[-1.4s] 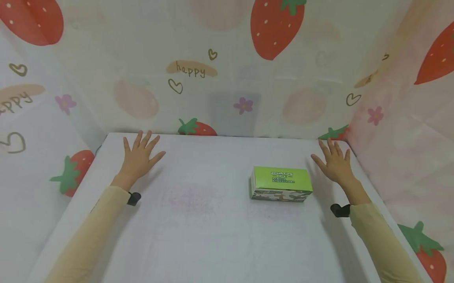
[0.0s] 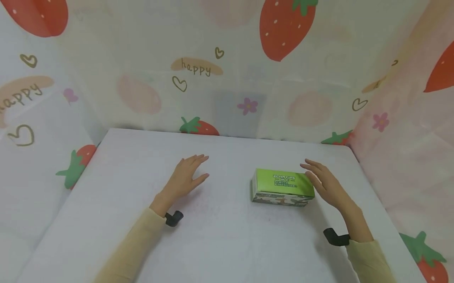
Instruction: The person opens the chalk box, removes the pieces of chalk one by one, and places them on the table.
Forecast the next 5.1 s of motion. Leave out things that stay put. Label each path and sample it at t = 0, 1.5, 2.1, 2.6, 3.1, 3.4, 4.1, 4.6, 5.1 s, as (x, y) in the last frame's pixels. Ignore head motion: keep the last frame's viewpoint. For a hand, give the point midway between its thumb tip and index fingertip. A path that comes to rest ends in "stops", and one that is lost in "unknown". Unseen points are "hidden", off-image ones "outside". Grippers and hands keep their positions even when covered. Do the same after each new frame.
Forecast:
left hand: (207, 164) (254, 180) unknown
right hand: (295, 168) (279, 181) (283, 173) (288, 157) (287, 169) (277, 181) (254, 189) (248, 191) (247, 191)

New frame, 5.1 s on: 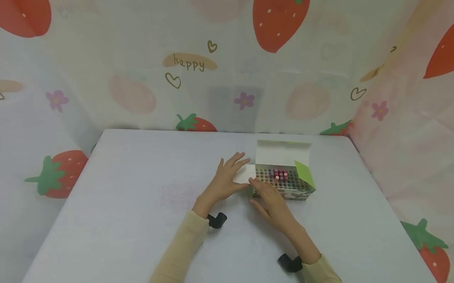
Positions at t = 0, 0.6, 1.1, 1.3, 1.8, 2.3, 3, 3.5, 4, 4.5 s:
left hand: (246, 169) (255, 175) (256, 175) unknown
right hand: (246, 187) (254, 182) (284, 167) (289, 164) (287, 163) (286, 164) (286, 165) (286, 165) (285, 165) (282, 166)

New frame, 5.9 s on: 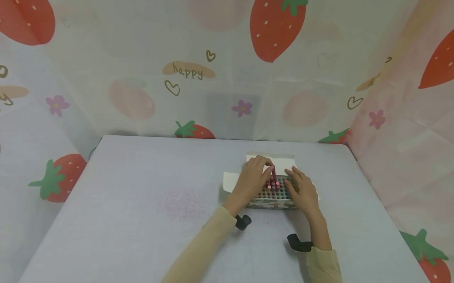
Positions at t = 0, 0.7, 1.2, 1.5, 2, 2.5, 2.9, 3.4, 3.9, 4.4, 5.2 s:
magenta chalk stick: (274, 175) (244, 178) (224, 188) (217, 194) (212, 202) stops
left hand: (267, 165) (240, 165) (223, 174) (216, 178) (212, 187) (211, 187) (211, 187) (213, 189) (213, 189) (217, 179) (253, 184)

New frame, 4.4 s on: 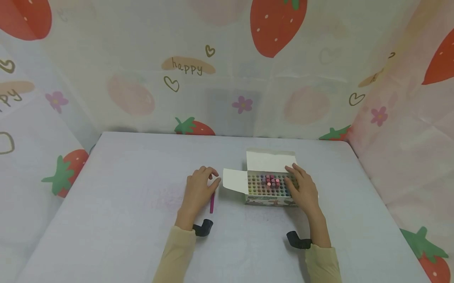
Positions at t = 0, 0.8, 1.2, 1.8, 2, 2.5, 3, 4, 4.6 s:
light pink chalk stick: hidden hidden hidden hidden hidden hidden (279, 181) (276, 176) (268, 174)
left hand: (217, 176) (253, 181) (264, 179) (271, 176) (271, 177) (272, 177) (273, 176) (271, 167) (262, 165)

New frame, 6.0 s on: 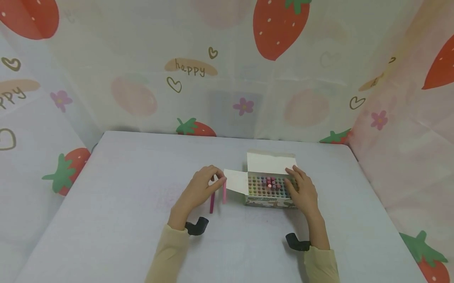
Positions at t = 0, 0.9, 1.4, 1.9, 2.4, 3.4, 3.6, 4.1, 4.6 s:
light pink chalk stick: (225, 190) (206, 201) stops
left hand: (222, 177) (207, 185) (207, 186) (207, 186) (206, 185) (243, 180) (253, 182) (265, 182) (271, 184)

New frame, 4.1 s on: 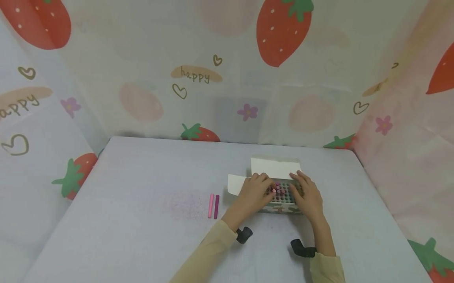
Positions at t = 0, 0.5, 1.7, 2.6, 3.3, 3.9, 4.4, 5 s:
dark red chalk stick: hidden hidden (282, 188) (263, 185) (236, 182) (221, 182) (207, 197) (204, 206)
left hand: (269, 187) (275, 188) (278, 181) (258, 178) (232, 174) (215, 171) (206, 183) (205, 191)

